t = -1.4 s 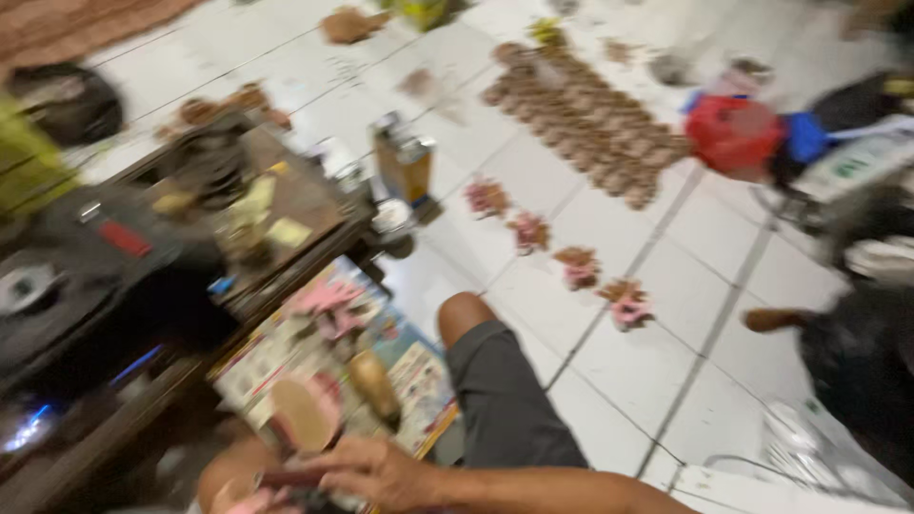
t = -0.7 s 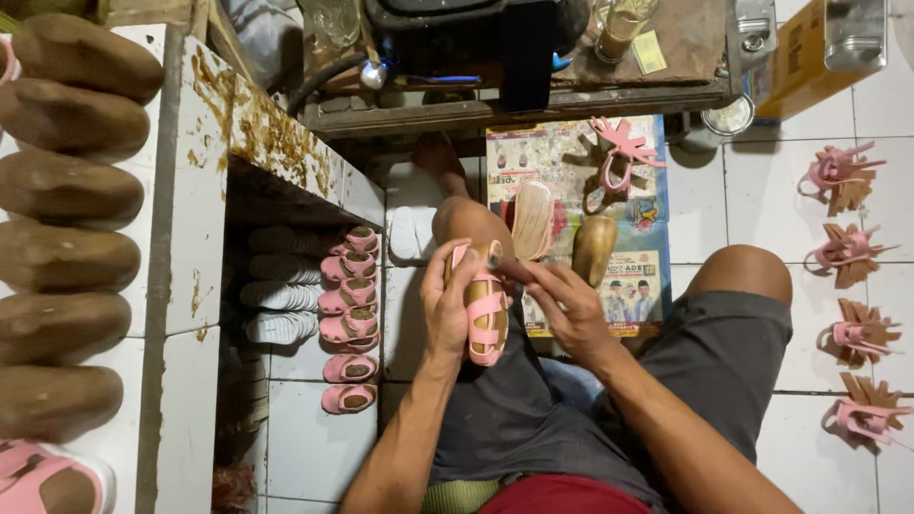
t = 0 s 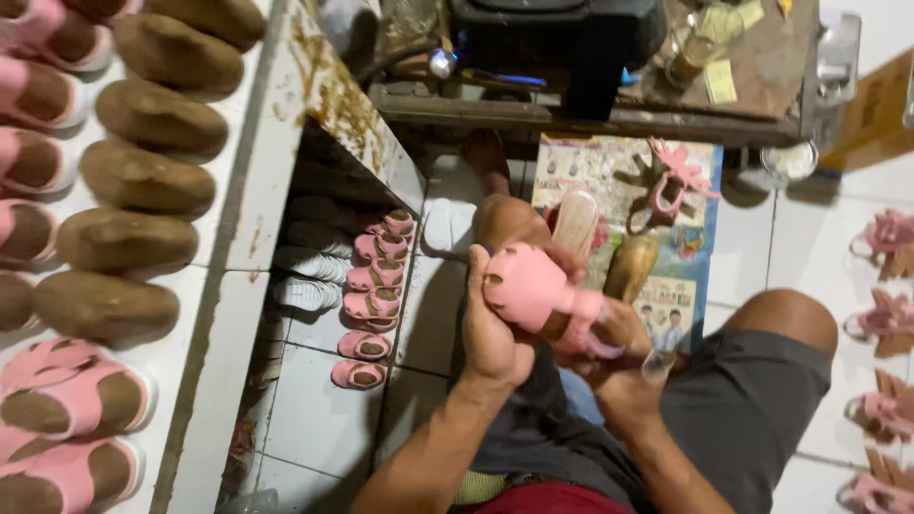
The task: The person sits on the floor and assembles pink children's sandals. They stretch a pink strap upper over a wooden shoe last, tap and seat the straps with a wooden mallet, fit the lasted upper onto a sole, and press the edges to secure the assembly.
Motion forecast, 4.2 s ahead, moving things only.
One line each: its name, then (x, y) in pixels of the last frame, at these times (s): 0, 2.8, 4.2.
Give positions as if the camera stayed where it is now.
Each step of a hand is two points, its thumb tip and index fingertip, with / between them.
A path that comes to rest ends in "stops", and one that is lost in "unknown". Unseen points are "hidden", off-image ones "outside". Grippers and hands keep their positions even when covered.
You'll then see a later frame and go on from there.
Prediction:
maroon stick tool with white tip: (646, 357) (672, 273) (691, 270)
wooden shoe last: (630, 267) (630, 267) (650, 284)
pink insole: (574, 226) (574, 226) (561, 251)
left hand: (470, 249)/(543, 246) (620, 504)/(663, 406) (545, 251)/(544, 225)
right hand: (563, 358)/(591, 317) (643, 262)/(674, 255) (652, 300)/(653, 263)

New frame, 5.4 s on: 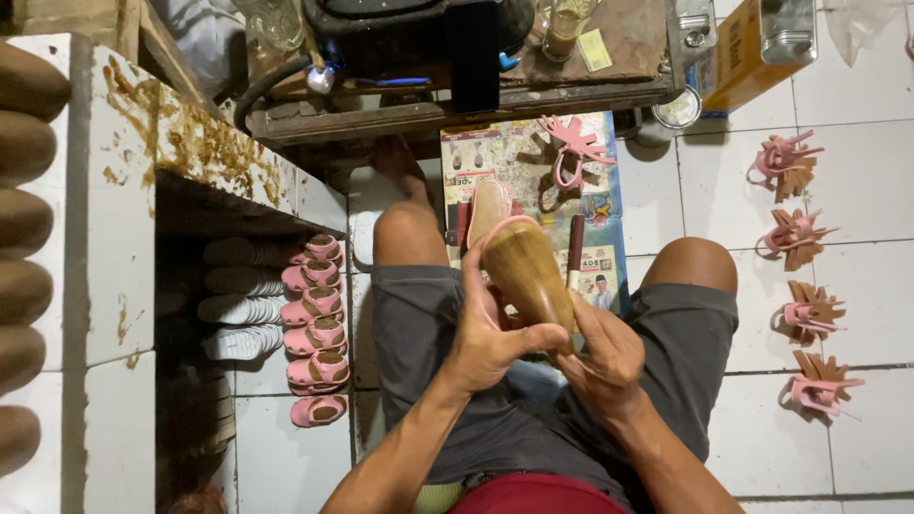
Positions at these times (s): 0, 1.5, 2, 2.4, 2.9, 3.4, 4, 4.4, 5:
wooden shoe last: (528, 278) (577, 286) (533, 267) (493, 264) (500, 277) (526, 297) (545, 322) (546, 328) (547, 383)
pink insole: (507, 250) (554, 244) hidden hidden hidden hidden hidden hidden hidden
pink strap upper: (574, 147) hidden hidden (626, 300) (565, 308) (514, 307) (539, 293) (549, 294) (550, 362)
left hand: (556, 334)/(500, 231) (608, 367)/(544, 218) (552, 309)/(506, 222) (510, 280)/(471, 220) (531, 298)/(485, 236) (537, 314)/(536, 256) (555, 350)/(551, 251) (564, 355)/(561, 243) (562, 425)/(570, 331)
right hand: (545, 332)/(570, 286) (584, 341)/(628, 302) (572, 335)/(590, 295) (651, 322)/(656, 325) (579, 343)/(590, 339) (550, 351)/(565, 343) (569, 340)/(572, 320) (571, 343)/(571, 330) (567, 373)/(574, 358)

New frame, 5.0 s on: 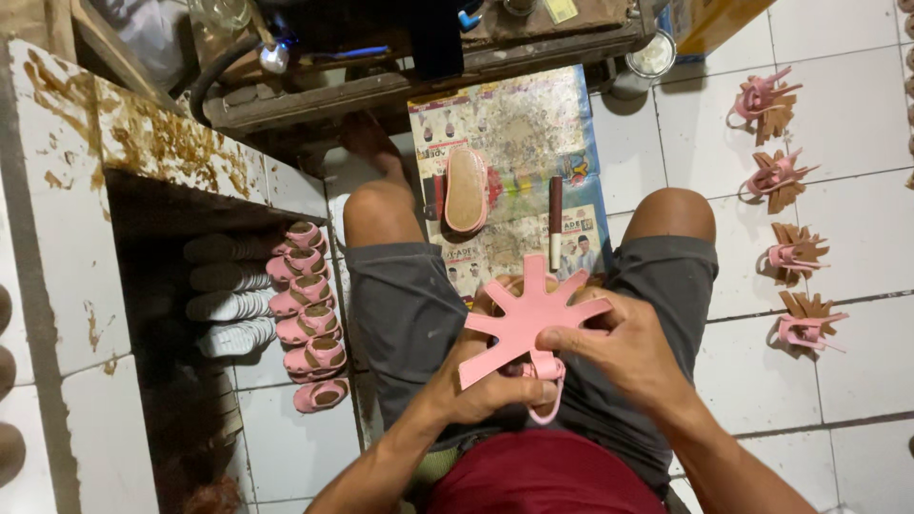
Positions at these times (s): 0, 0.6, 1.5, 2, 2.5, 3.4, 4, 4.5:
wooden shoe last: (531, 347) (532, 408) (541, 449) (540, 453) (542, 454) (544, 458) stops
pink strap upper: (531, 326) (529, 383) (538, 429) stops
left hand: (547, 385)/(550, 294) (549, 462)/(569, 366) outside/(519, 389) outside/(551, 417) (535, 466)/(525, 403) (534, 447)/(527, 400) (529, 451)/(526, 404) (527, 446)/(526, 396)
right hand: (551, 335)/(558, 320) (549, 396)/(557, 389) (550, 444)/(563, 394) (544, 445)/(540, 409) (553, 448)/(542, 406) stops

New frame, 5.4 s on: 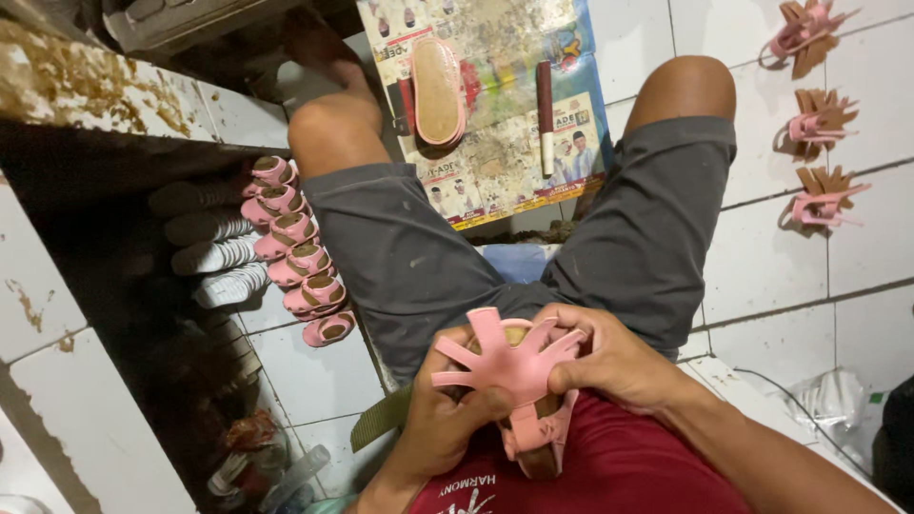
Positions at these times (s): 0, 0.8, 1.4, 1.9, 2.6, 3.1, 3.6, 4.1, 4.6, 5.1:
wooden shoe last: (526, 393) (516, 396) (535, 386) (534, 385) (535, 389) (529, 394) (503, 401) (498, 416) (490, 420) (488, 430)
pink strap upper: (514, 373) (502, 377) (532, 356) (529, 353) (531, 358) (519, 367) (489, 379) (479, 396) (474, 399) (475, 419)
left hand: (508, 396)/(497, 332) (505, 395)/(493, 327) (533, 392)/(520, 326) (526, 377)/(517, 332) (522, 383)/(518, 331) (515, 392)/(502, 333) (477, 402)/(467, 328) (468, 420)/(492, 356) (455, 416)/(474, 358) (423, 410)/(492, 377)
right hand: (548, 378)/(532, 344) (570, 369)/(544, 339) (549, 376)/(541, 346) (548, 370)/(542, 348) (547, 374)/(538, 345) (549, 383)/(532, 332) (538, 360)/(529, 367) (528, 373)/(516, 379) (525, 376)/(514, 384) (518, 393)/(513, 396)

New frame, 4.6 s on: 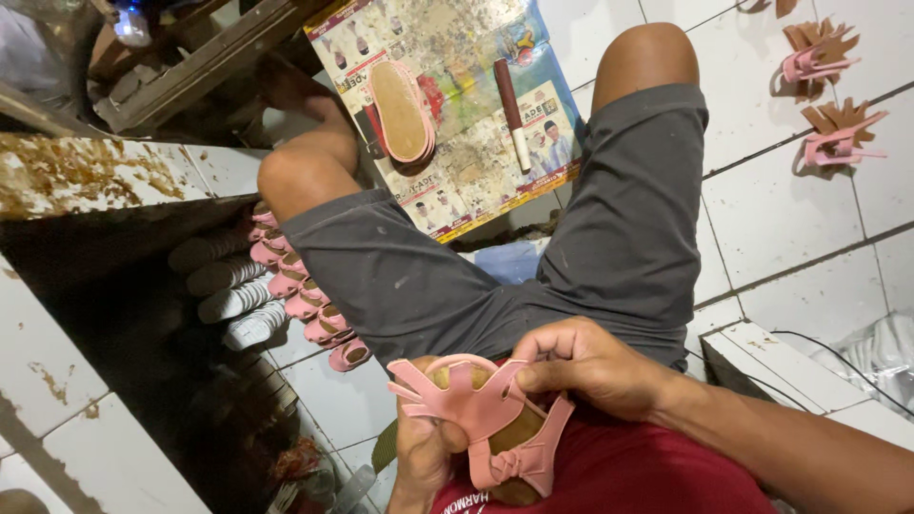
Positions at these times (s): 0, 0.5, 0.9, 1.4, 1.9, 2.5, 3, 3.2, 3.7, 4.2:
wooden shoe last: (494, 425) (489, 437) (511, 434) (548, 401) (583, 385) (529, 351) (523, 357) (567, 368) (587, 384) (519, 350)
pink strap upper: (476, 407) (478, 426) (497, 431) (545, 373) (592, 356) (531, 304) (521, 315) (572, 332) (594, 359) (516, 304)
left hand: (455, 427)/(475, 365) (418, 427)/(491, 382) (500, 452)/(511, 394) (526, 410)/(528, 338) (527, 368)/(530, 366) (483, 323)/(493, 318) (472, 331)/(487, 318) (507, 346)/(515, 349) (522, 359)/(531, 358) (474, 317)/(483, 314)
right hand: (522, 376)/(514, 385) (520, 394)/(516, 398) (538, 406)/(471, 357) (562, 385)/(534, 338) (613, 369)/(572, 315) (537, 319)/(512, 278) (531, 336)/(507, 289) (587, 335)/(546, 293) (621, 358)/(578, 307) (521, 321)/(503, 276)

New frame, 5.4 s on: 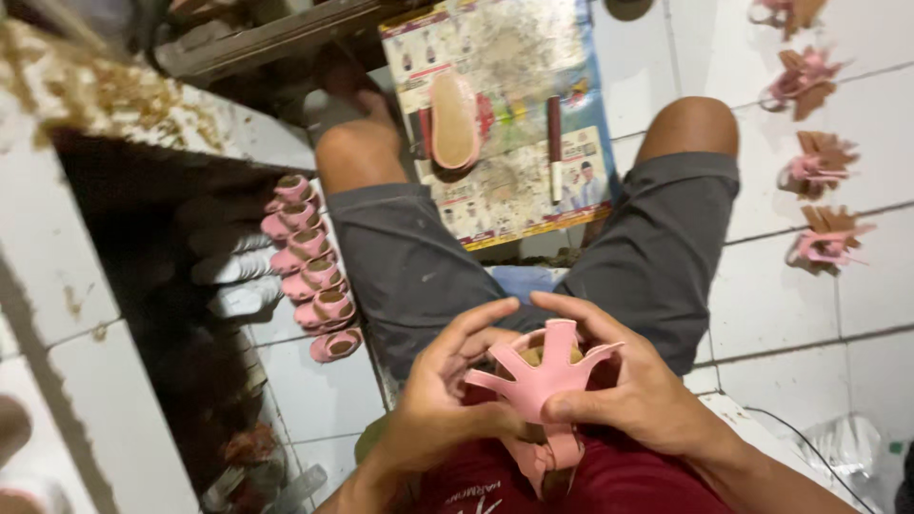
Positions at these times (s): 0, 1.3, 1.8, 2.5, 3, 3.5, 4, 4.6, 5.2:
wooden shoe last: (547, 407) (539, 425) (541, 430) (553, 473) (526, 426) (505, 428) (512, 441) (525, 424) (531, 437)
pink strap upper: (546, 387) (544, 408) (545, 413) (560, 486) (529, 416) (501, 411) (507, 430) (524, 405) (535, 429)
left hand: (519, 405)/(513, 312) (538, 418)/(531, 369) (540, 424)/(535, 375) (557, 512)/(542, 438) (518, 429)/(510, 363) (472, 411)/(476, 361) (491, 452)/(499, 391) (514, 409)/(515, 358) (533, 439)/(535, 376)
right hand: (554, 412)/(539, 305) (561, 347)/(548, 327) (578, 375)/(555, 361) (598, 455)/(577, 437) (599, 383)/(540, 346) (532, 359)/(521, 362) (530, 396)/(506, 356) (572, 376)/(548, 341) (555, 380)/(549, 378)

